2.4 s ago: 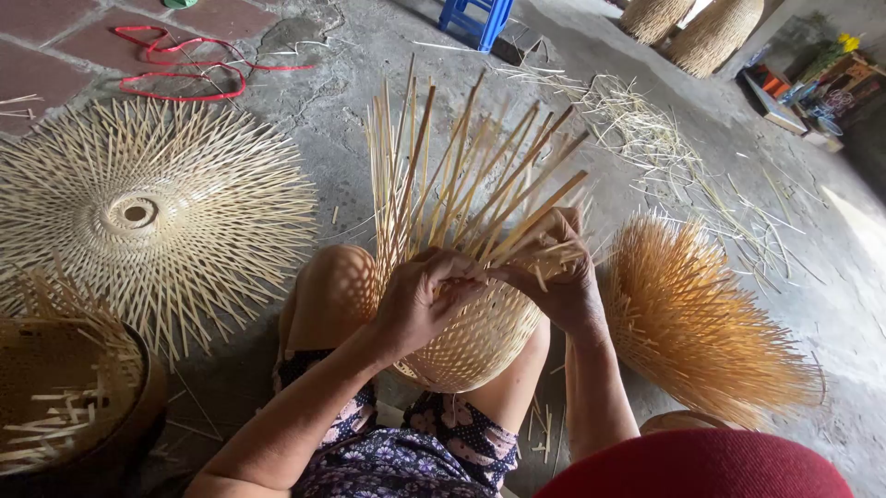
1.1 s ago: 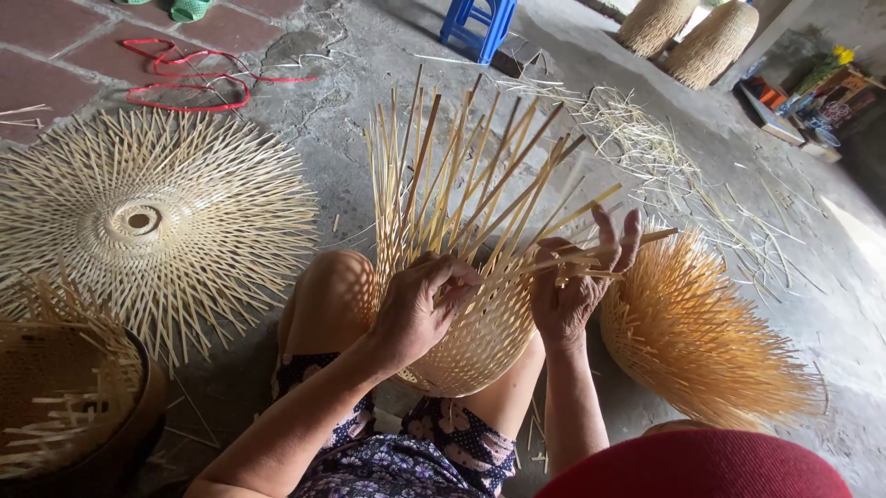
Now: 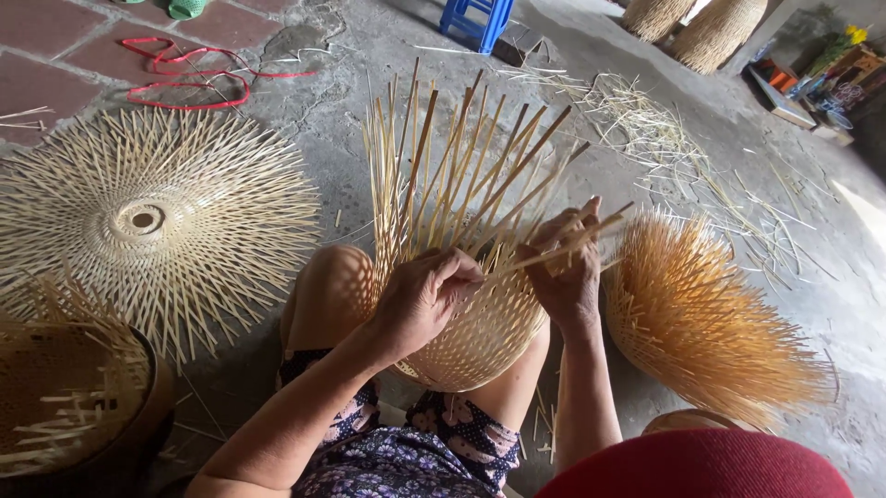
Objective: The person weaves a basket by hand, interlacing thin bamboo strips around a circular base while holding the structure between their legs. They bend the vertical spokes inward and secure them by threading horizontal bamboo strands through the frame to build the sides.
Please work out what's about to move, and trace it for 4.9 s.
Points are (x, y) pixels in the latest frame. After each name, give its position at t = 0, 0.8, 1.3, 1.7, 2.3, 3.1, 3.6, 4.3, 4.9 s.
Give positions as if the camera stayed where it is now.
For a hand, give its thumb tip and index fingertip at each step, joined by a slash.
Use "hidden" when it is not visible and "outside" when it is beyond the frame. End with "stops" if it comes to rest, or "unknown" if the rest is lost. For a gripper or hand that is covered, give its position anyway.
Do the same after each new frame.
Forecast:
left hand: (466, 289)/(472, 274) (481, 279)/(473, 272) (464, 281)/(452, 240) (449, 286)/(437, 267) (465, 308)/(460, 278) (460, 292)/(462, 291) (457, 293)/(460, 297) (466, 297)/(458, 283) (462, 291)/(463, 281)
right hand: (523, 247)/(532, 240) (517, 237)/(524, 221) (526, 232)/(529, 225) (521, 234)/(527, 236) (531, 233)/(537, 218) (513, 249)/(525, 234) (489, 265)/(501, 248) (520, 240)/(531, 229) (514, 241)/(524, 226)

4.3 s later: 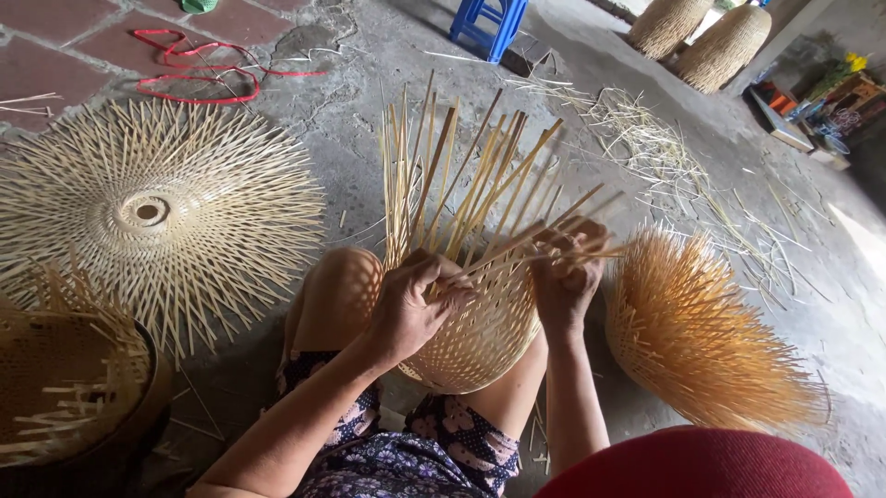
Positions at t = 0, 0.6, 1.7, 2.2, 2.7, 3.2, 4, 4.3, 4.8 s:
partly woven pale bamboo basket: (467, 290) (468, 292) (465, 288) (534, 324) (473, 283) (478, 296) stops
left hand: (472, 301)/(464, 286) (467, 295)/(470, 285) (467, 290)/(469, 291) (550, 340)/(544, 339) (478, 299)/(474, 299) (476, 300)/(476, 296) (479, 297)/(475, 293) (477, 301)/(478, 298) (474, 298)/(469, 290)
right hand: (526, 246)/(537, 236) (521, 247)/(531, 232) (496, 254)/(503, 247) (558, 284)/(569, 272) (516, 258)/(524, 245) (512, 259)/(535, 256) (511, 283)/(516, 270) (485, 280)/(515, 251) (526, 259)/(534, 245)

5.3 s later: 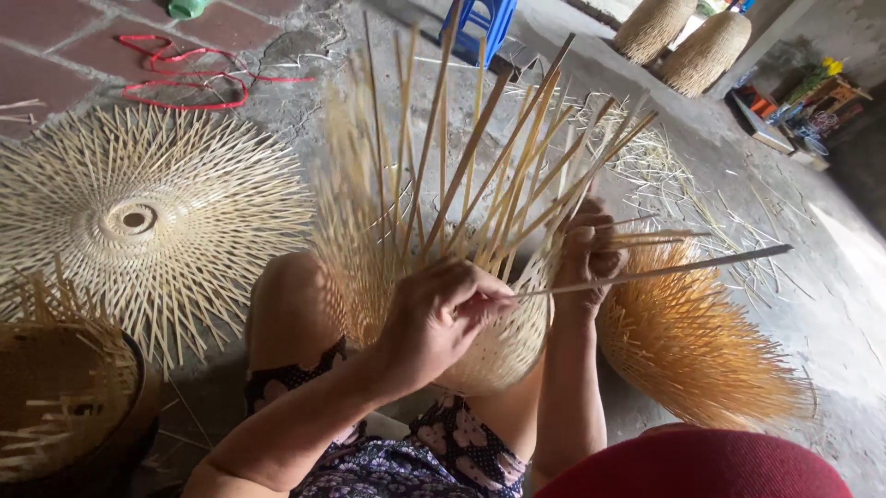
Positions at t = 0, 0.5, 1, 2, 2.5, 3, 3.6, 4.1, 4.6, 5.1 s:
left hand: (503, 299)/(498, 293) (435, 263)/(430, 251) (445, 292)/(424, 275) (446, 298)/(430, 289) (468, 303)/(465, 293) (463, 298)/(468, 292) (455, 303)/(461, 291) (465, 303)/(466, 297) (463, 295)/(460, 279) (458, 290)/(456, 260)
right hand: (580, 230)/(590, 201) (575, 237)/(565, 245) (534, 220)/(535, 240) (522, 223)/(514, 216) (516, 226)/(510, 224) (493, 243)/(508, 237) (522, 229)/(522, 222) (489, 259)/(505, 248) (501, 289)/(522, 254) (531, 226)/(531, 206)

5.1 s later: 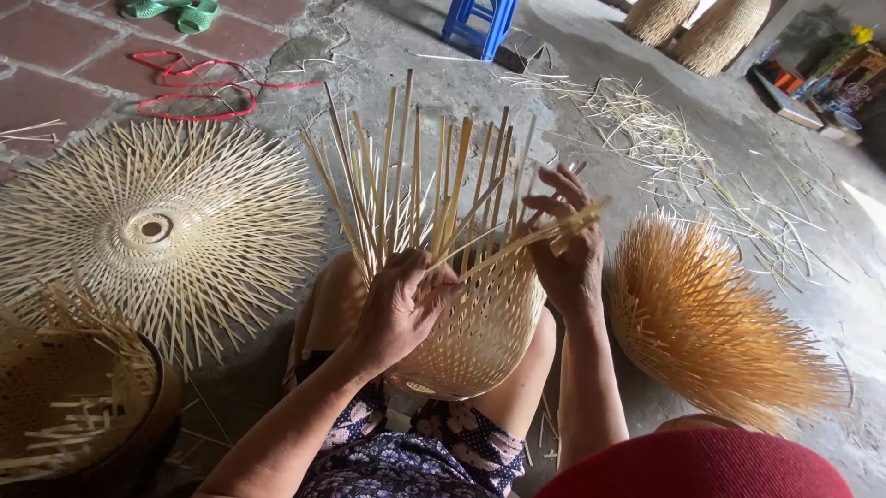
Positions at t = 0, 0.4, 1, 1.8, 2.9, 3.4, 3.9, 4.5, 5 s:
left hand: (457, 288)/(452, 258) (471, 287)/(462, 268) (467, 291)/(467, 263) (495, 291)/(490, 236) (500, 270)/(487, 237) (462, 313)/(463, 267) (458, 315)/(460, 294) (480, 289)/(492, 279) (455, 301)/(466, 295)
right hand: (528, 220)/(528, 200) (523, 225)/(529, 219) (526, 244)/(530, 220) (520, 254)/(527, 243) (503, 254)/(521, 253) (512, 237)/(516, 236) (518, 240)/(511, 232) (531, 231)/(541, 230) (512, 251)/(520, 230)

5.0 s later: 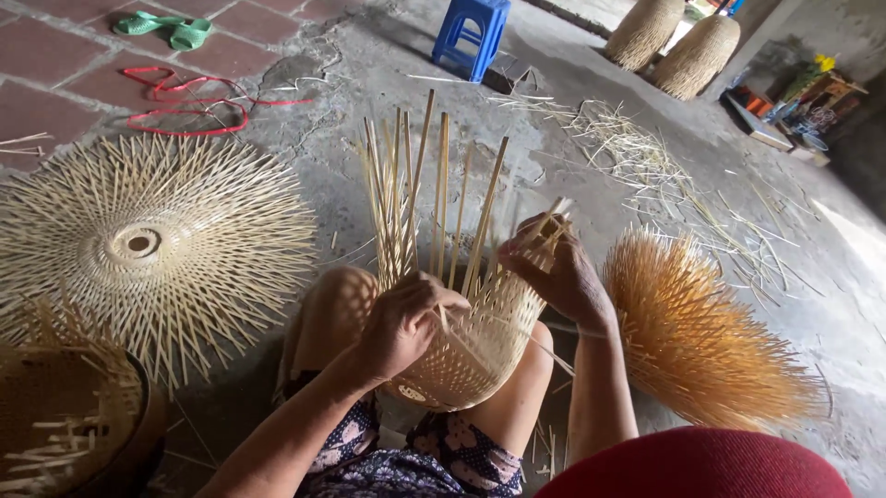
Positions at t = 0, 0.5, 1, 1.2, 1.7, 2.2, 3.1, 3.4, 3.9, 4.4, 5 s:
partly woven pale bamboo basket: (461, 307) (450, 304) (451, 305) (448, 307) (437, 307) (445, 305) stops
left hand: (449, 309)/(460, 303) (459, 317)/(457, 319) (463, 318)/(462, 319) (456, 313)/(451, 310) (457, 307)/(460, 278) (457, 319)/(452, 297) (455, 306)/(458, 284) (458, 308)/(456, 286) (451, 310)/(448, 278) stops
right hand: (504, 259)/(512, 239) (481, 278)/(485, 260) (468, 291)/(478, 269) (466, 297)/(475, 282) (479, 303)/(480, 288) (475, 298)/(483, 277) (511, 256)/(521, 237) (522, 245)/(530, 238) (503, 257)/(514, 248) (505, 257)/(511, 247) (496, 258)/(499, 250)

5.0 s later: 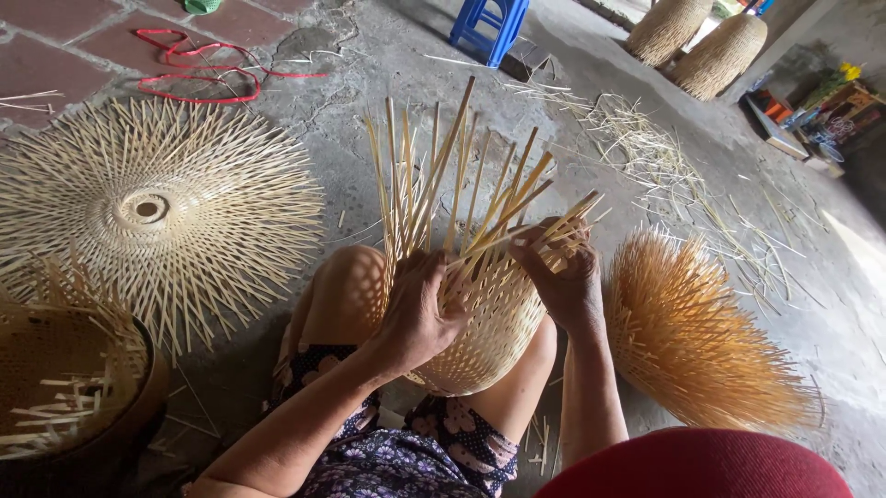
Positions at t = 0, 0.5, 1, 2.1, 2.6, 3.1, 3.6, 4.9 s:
left hand: (466, 305)/(461, 271) (468, 305)/(473, 308) (472, 295)/(469, 294) (490, 284)/(484, 281) (499, 296)/(503, 293) (503, 311)/(504, 305) (496, 301)/(492, 303) (484, 296)/(489, 284)
right hand: (516, 250)/(519, 242) (508, 262)/(519, 246) (490, 274)/(508, 248) (557, 231)/(541, 238) (555, 226)/(547, 218) (523, 241)/(536, 226) (500, 267)/(507, 243) (535, 243)/(540, 231)

